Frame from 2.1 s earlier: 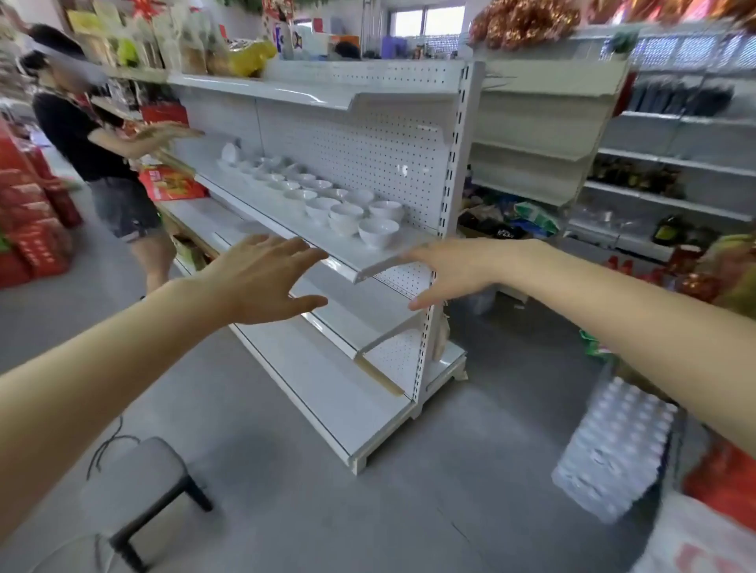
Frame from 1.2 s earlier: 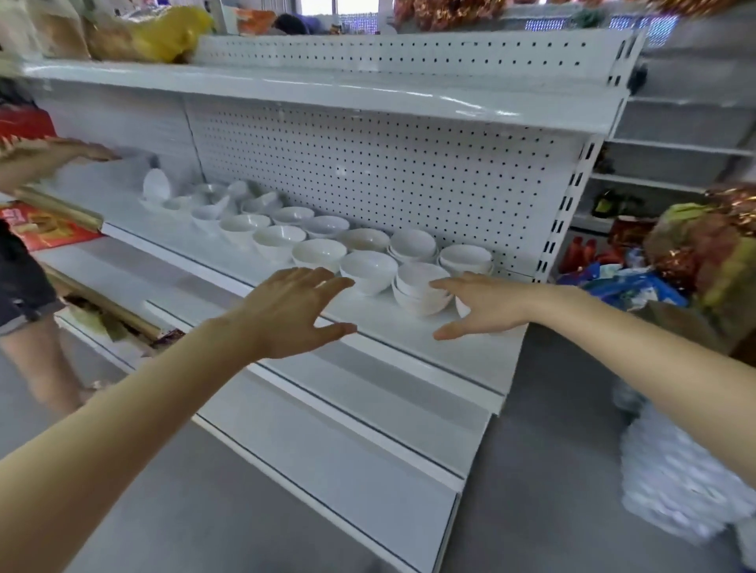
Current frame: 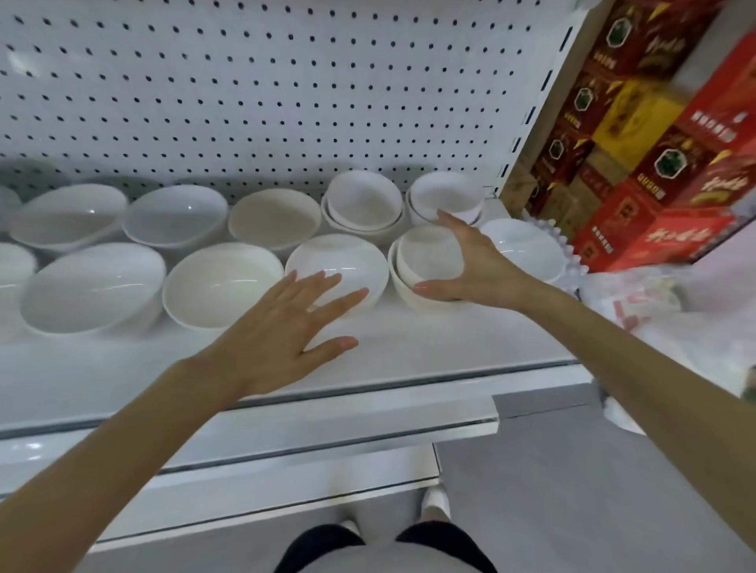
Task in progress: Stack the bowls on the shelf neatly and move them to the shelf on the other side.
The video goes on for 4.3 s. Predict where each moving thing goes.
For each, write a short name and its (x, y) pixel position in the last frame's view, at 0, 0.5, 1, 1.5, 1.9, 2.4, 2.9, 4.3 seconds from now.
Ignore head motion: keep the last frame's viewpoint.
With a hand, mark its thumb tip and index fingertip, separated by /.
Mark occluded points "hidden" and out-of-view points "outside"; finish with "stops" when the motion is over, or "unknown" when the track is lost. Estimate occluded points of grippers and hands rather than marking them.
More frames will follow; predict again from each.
small plain white bowl: (430, 256) (442, 254) (417, 316) (395, 340) (391, 339) (395, 340) (401, 342) (408, 345)
small plain white bowl: (446, 196) (446, 196) (446, 196) (446, 196) (446, 196) (446, 196) (446, 196) (480, 177)
left hand: (350, 339)/(364, 290) (346, 333)/(359, 279) (348, 366)/(364, 312) (352, 357)/(364, 328) (365, 356)/(365, 326) (361, 352)/(365, 328) (372, 346)/(368, 316) (368, 322)/(366, 306)
right hand: (412, 287)/(439, 211) (422, 268)/(462, 189) (400, 370)/(425, 240) (380, 394)/(402, 272) (376, 395)/(396, 279) (377, 394)/(399, 283) (476, 188)/(492, 175) (519, 176)/(507, 151)

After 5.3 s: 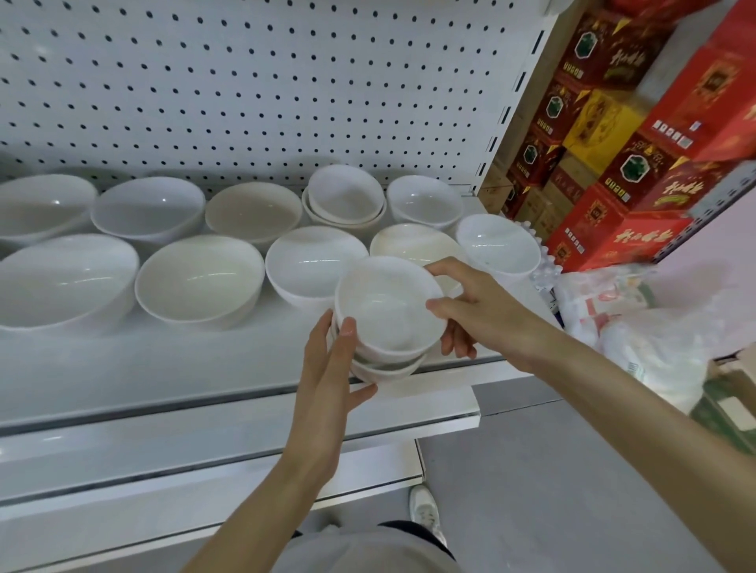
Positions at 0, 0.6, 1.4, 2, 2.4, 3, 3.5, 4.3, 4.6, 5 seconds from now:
small plain white bowl: (387, 364) (385, 367) (392, 360) (404, 361) (406, 360) (407, 360) (409, 358) (382, 368) stops
small plain white bowl: (389, 310) (386, 316) (389, 316) (389, 316) (387, 317) (387, 316) (395, 314) (385, 338) (385, 343) (385, 350)
small plain white bowl: (345, 195) (345, 195) (345, 195) (344, 196) (342, 196) (341, 196) (367, 149) (406, 278) (396, 287) (394, 296)
left hand: (349, 324)/(350, 294) (360, 329)/(350, 296) (362, 309)/(354, 292) (367, 305)/(350, 288) (357, 307)/(346, 298) (357, 309)/(347, 300) (343, 304)/(356, 291) (319, 305)/(350, 286) (317, 298)/(347, 280) (329, 291)/(352, 278)
right hand: (430, 301)/(413, 278) (426, 303)/(398, 270) (418, 213)/(407, 202) (356, 169)/(354, 157) (357, 186)/(366, 178) (367, 183)/(363, 183) (398, 144)/(393, 152) (440, 257)/(423, 248) (431, 268)/(408, 256) (429, 274)/(405, 264)

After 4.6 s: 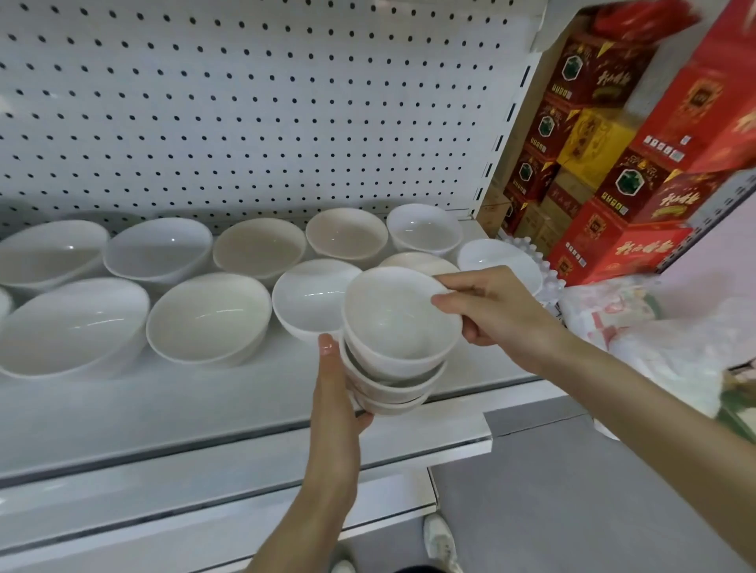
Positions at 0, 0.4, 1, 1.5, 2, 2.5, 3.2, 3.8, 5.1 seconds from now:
small plain white bowl: (390, 404) (388, 405) (388, 403) (384, 403) (396, 403) outside outside outside outside
small plain white bowl: (393, 378) (392, 386) (391, 386) (386, 387) (398, 385) outside outside outside outside
small plain white bowl: (402, 320) (399, 330) (397, 332) (396, 332) (402, 333) (714, 374) outside outside outside
left hand: (325, 338)/(353, 316) (336, 330)/(358, 313) (336, 345)/(355, 319) (342, 357)/(355, 322) (382, 366)/(351, 325) (665, 431)/(538, 339) outside outside outside
right hand: (435, 300)/(412, 289) (433, 306)/(410, 298) (462, 314)/(460, 291) (404, 371)/(428, 328) (405, 366)/(437, 328) (633, 407)/(634, 363) outside outside outside

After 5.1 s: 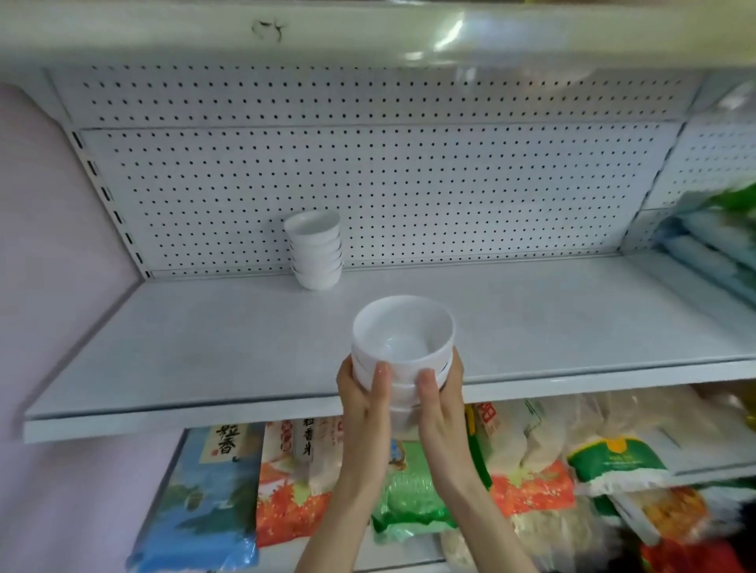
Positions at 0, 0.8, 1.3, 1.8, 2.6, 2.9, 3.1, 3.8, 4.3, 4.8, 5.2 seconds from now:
small plain white bowl: (404, 413) (397, 314) (396, 309) (396, 313) (380, 284) (376, 277) (378, 274) (394, 290) hidden hidden hidden
small plain white bowl: (404, 389) (395, 299) (394, 297) (396, 301) (380, 269) (375, 261) (377, 257) (391, 272) hidden hidden hidden
small plain white bowl: (403, 337) (390, 270) (390, 269) (392, 272) (379, 244) (374, 235) (374, 233) (388, 251) hidden hidden hidden
left hand: (384, 363)/(362, 343) (382, 298)/(360, 292) (378, 291)/(344, 278) (365, 291)/(347, 277) (312, 277)/(299, 276) (300, 258)/(291, 265) (301, 258)/(292, 267) (260, 474)/(196, 422) unknown
right hand: (423, 372)/(438, 329) (406, 291)/(407, 282) (407, 287)/(418, 266) (399, 293)/(413, 269) (377, 290)/(393, 258) (372, 279)/(388, 254) (372, 277)/(388, 251) (320, 402)/(287, 345) unknown

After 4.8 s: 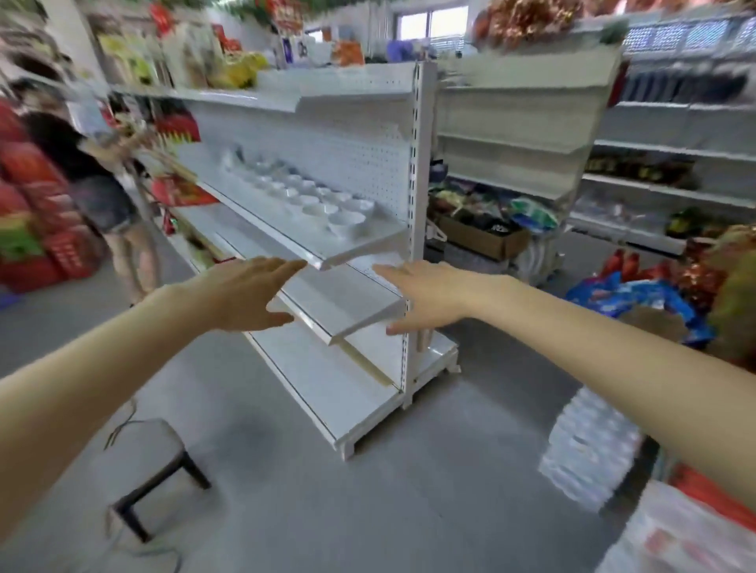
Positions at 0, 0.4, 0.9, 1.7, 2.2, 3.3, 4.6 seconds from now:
white bowl with thin dark rim line: hidden hidden hidden (251, 174) (251, 174) (234, 169) (229, 188)
left hand: (300, 310)/(308, 248) (216, 256)/(222, 212) (169, 187)/(175, 160) (190, 158)/(195, 142) (224, 167)/(235, 155) (206, 157)/(219, 152) unknown
right hand: (380, 333)/(368, 260) (259, 255)/(252, 217) (214, 191)/(215, 166) (225, 168)/(230, 154) (244, 166)/(258, 163) (237, 164)/(237, 163) (230, 183)/(231, 185)

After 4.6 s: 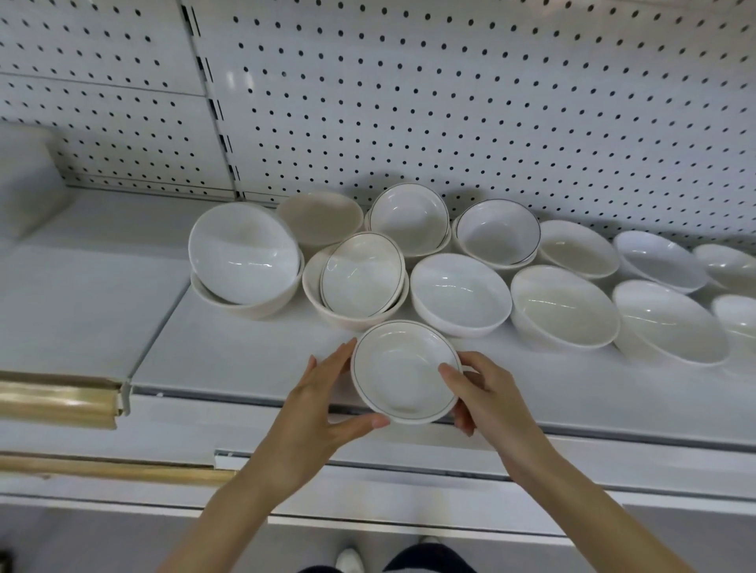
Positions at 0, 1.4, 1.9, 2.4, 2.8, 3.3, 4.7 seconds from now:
white bowl with thin dark rim line: (405, 371) (410, 371) (411, 375) (405, 398) (412, 402) stops
white bowl with thin dark rim line: (497, 233) (501, 226) (479, 303) (420, 357) (415, 364) stops
white bowl with thin dark rim line: (361, 275) (361, 275) (361, 275) (361, 275) (361, 275) (361, 275) (397, 221)
right hand: (439, 364)/(435, 365) (531, 221)/(525, 212) (514, 313)/(504, 293) (459, 362)/(455, 315) (453, 361)/(447, 312) (450, 366)/(451, 334) (442, 225)/(434, 224)

